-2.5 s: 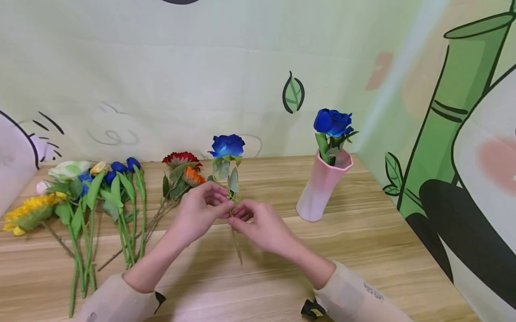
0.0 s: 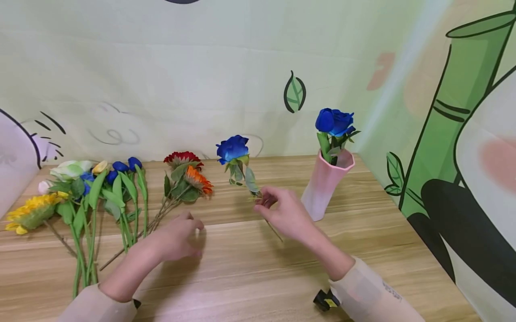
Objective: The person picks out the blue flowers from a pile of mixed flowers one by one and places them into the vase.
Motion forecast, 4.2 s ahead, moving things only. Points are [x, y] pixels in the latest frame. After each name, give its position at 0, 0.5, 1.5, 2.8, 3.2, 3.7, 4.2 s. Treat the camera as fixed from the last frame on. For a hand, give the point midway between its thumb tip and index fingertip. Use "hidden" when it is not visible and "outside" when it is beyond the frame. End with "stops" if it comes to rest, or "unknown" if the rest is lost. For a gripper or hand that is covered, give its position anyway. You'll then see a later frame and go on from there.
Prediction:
blue rose: [234, 156] [234, 151] [227, 145] [213, 153] [210, 161] [216, 160] [230, 144]
right hand: [252, 203] [257, 197] [265, 184] [269, 173] [269, 171] [275, 168] [283, 160]

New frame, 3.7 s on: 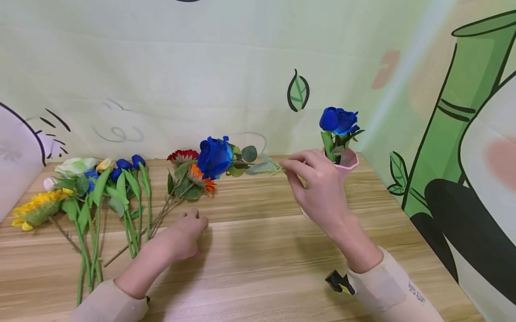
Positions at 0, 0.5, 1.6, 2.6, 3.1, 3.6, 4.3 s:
blue rose: [220, 158] [234, 142] [294, 99] [322, 105] [328, 109] [327, 120] [325, 123]
right hand: [278, 166] [286, 159] [312, 147] [318, 153] [319, 149] [322, 151] [320, 130]

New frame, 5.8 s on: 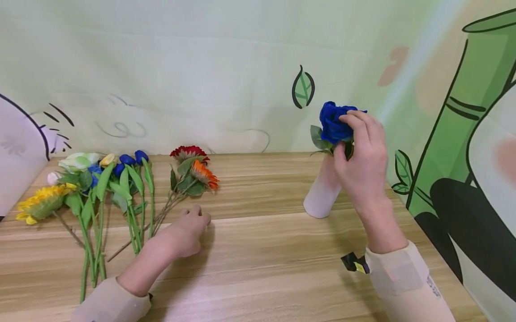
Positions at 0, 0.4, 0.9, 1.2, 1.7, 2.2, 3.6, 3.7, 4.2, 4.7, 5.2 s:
blue rose: [336, 129] [331, 140] [333, 143] [333, 144] [330, 144] [328, 143] [338, 143] stops
right hand: [331, 131] [323, 141] [324, 143] [324, 145] [321, 147] [318, 143] [278, 181] [276, 187] [271, 212] [272, 224] [273, 226]

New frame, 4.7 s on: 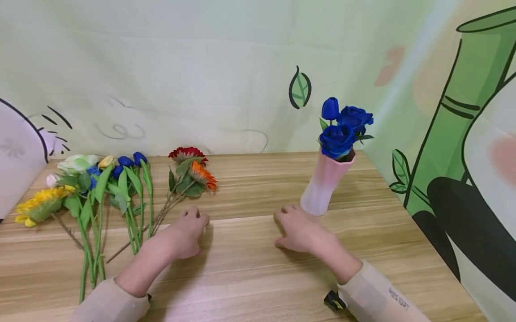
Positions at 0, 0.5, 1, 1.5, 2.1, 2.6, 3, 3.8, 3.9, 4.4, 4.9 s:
blue tulip: [147, 181] [147, 181] [147, 181] [147, 181] [147, 181] [147, 181] [147, 179] [147, 176] [148, 176] [156, 176] [163, 168]
left hand: [206, 231] [207, 232] [211, 229] [202, 207] [169, 193] [167, 196] unknown

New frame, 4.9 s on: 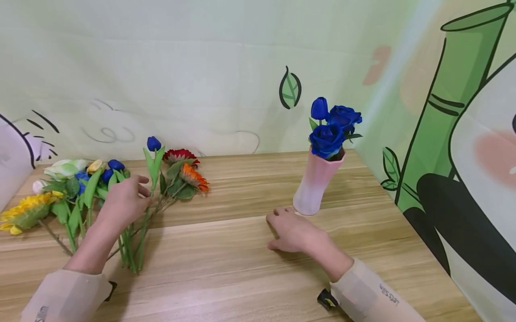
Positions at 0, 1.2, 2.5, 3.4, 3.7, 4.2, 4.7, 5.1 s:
blue tulip: [153, 171] [192, 171] [230, 173] [235, 166] [234, 167] [227, 172] [216, 182] [209, 194]
left hand: [158, 188] [194, 193] [234, 200] [233, 205] [228, 208] [220, 217] [213, 219] [212, 218]
right hand: [264, 227] [246, 213] [229, 196] [239, 189] [243, 186] [245, 185] [243, 185] [241, 187]

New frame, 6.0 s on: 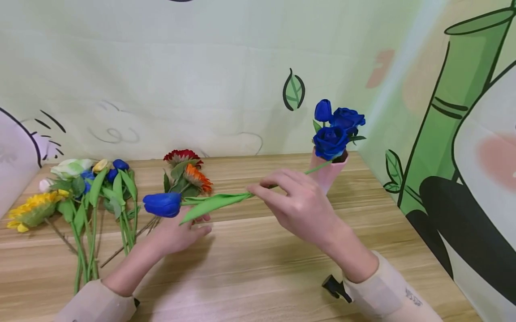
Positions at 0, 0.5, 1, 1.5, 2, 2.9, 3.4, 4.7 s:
blue tulip: [218, 200] [239, 166] [271, 132] [292, 112] [303, 107] [308, 122] [308, 126] [310, 129]
left hand: [215, 214] [212, 220] stops
right hand: [252, 187] [268, 166] [288, 145] [299, 137] [305, 131] [310, 141] [304, 135] [307, 141]

